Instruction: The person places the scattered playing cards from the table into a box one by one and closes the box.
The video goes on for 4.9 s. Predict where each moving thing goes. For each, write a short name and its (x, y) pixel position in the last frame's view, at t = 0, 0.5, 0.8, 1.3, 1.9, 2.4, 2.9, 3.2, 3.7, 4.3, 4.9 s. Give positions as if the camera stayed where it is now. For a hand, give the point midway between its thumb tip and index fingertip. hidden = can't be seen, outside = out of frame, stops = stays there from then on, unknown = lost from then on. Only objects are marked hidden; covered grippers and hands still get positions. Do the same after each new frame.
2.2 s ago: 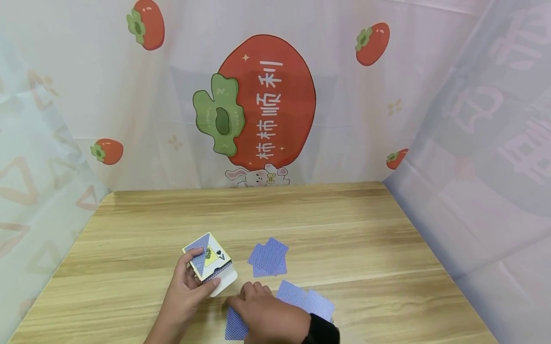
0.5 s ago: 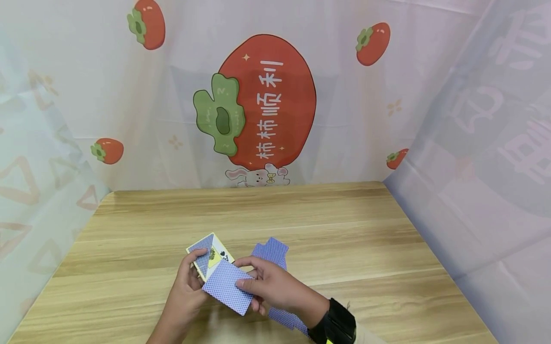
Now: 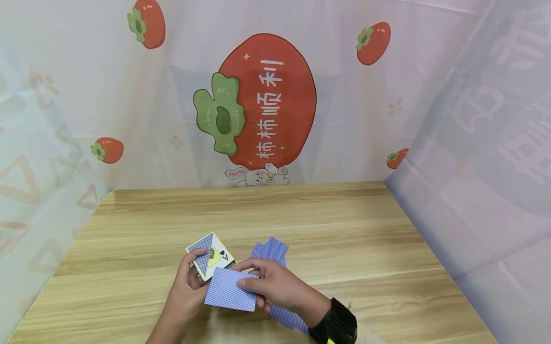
blue-backed playing card: (232, 290) (233, 287) (229, 282) (226, 278) hidden hidden hidden hidden hidden hidden hidden
right hand: (230, 281) (232, 276) (232, 270) (231, 272) (233, 266) (240, 269) (273, 271) (293, 266) (308, 276) (301, 297) (281, 320)

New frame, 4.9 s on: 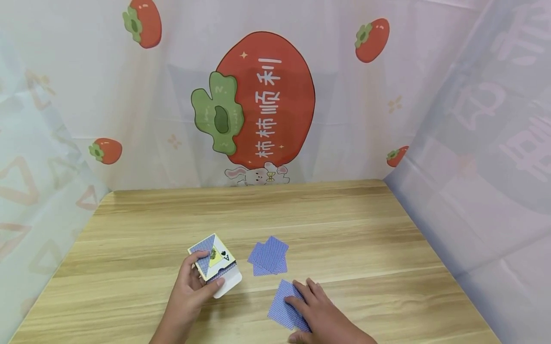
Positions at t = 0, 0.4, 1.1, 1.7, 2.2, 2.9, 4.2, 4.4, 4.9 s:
blue-backed playing card: (288, 304) (285, 306) (288, 309) (287, 310) (286, 308) (284, 307) (275, 289) (271, 271) (263, 274)
right hand: (281, 320) (280, 319) (285, 311) (282, 310) (283, 307) (280, 311) (265, 288) (265, 272) (259, 268)

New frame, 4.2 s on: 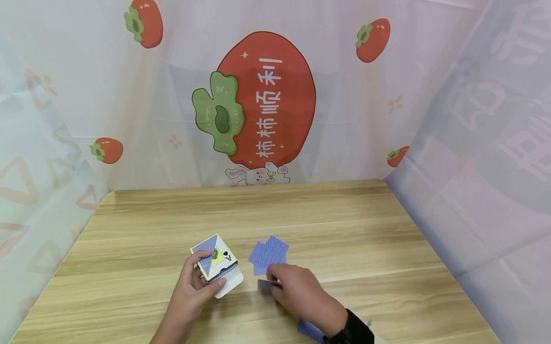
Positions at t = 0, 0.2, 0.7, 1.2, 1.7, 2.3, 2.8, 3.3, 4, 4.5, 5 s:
playing card box: (215, 261) (215, 261) (214, 260) (214, 260) (218, 256) (217, 256) (218, 257) (228, 262) (229, 265) (217, 259) (210, 257)
blue-backed playing card: (275, 289) (271, 271) (264, 274) (267, 272) (241, 292) (238, 286) (232, 278) (236, 276) hidden hidden hidden
left hand: (213, 267) (213, 267) (212, 267) (211, 266) (216, 265) (214, 267) (215, 268) (226, 272) (226, 273) (215, 268) (207, 265)
right hand: (265, 288) (265, 271) (260, 267) (264, 262) (243, 288) (241, 282) (242, 277) (244, 277) (258, 272) (306, 278) (328, 298)

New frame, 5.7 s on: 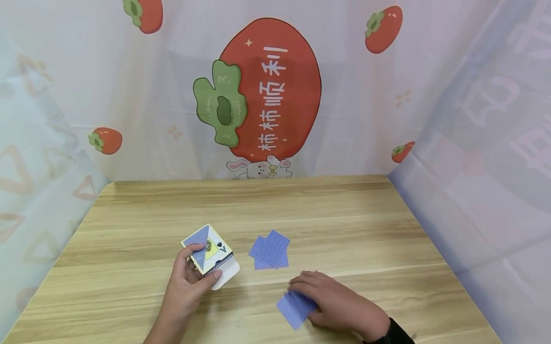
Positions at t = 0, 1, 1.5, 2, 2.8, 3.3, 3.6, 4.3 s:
blue-backed playing card: (301, 307) (304, 293) (317, 274) (330, 264) (323, 268) (303, 287) (281, 313) (254, 298)
right hand: (294, 303) (295, 292) (309, 276) (325, 266) (315, 269) (293, 286) (267, 313) (248, 288)

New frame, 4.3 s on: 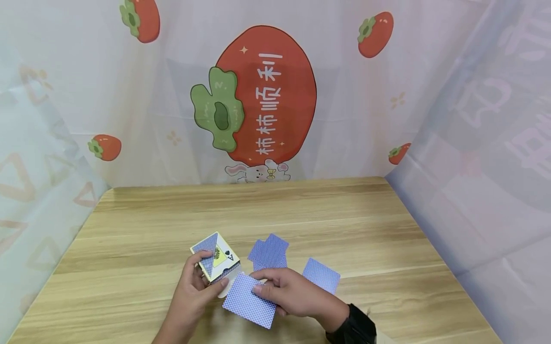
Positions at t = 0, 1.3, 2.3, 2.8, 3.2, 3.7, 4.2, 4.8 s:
blue-backed playing card: (251, 300) (243, 299) (236, 285) (234, 283) (231, 281) (224, 275) (228, 272) hidden
right hand: (245, 290) (236, 286) (238, 270) (236, 266) (233, 262) (225, 271) stops

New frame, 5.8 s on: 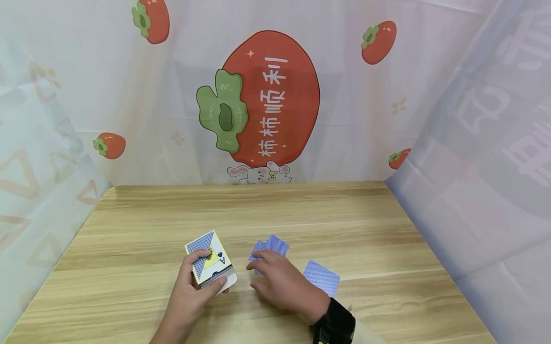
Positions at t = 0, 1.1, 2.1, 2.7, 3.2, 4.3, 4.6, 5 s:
blue-backed playing card: (320, 278) (320, 278) (320, 278) (322, 278) (323, 279) hidden hidden (321, 290)
small pile of blue-backed cards: (270, 253) (267, 253) (266, 280) (269, 279) (269, 279) (269, 279) (269, 279) (263, 279)
blue-backed playing card: hidden hidden hidden (305, 280) (322, 288) (302, 293) (290, 298) (281, 299)
right hand: (245, 278) (245, 251) (248, 293) (282, 286) (308, 288) (289, 293) (276, 297) (264, 295)

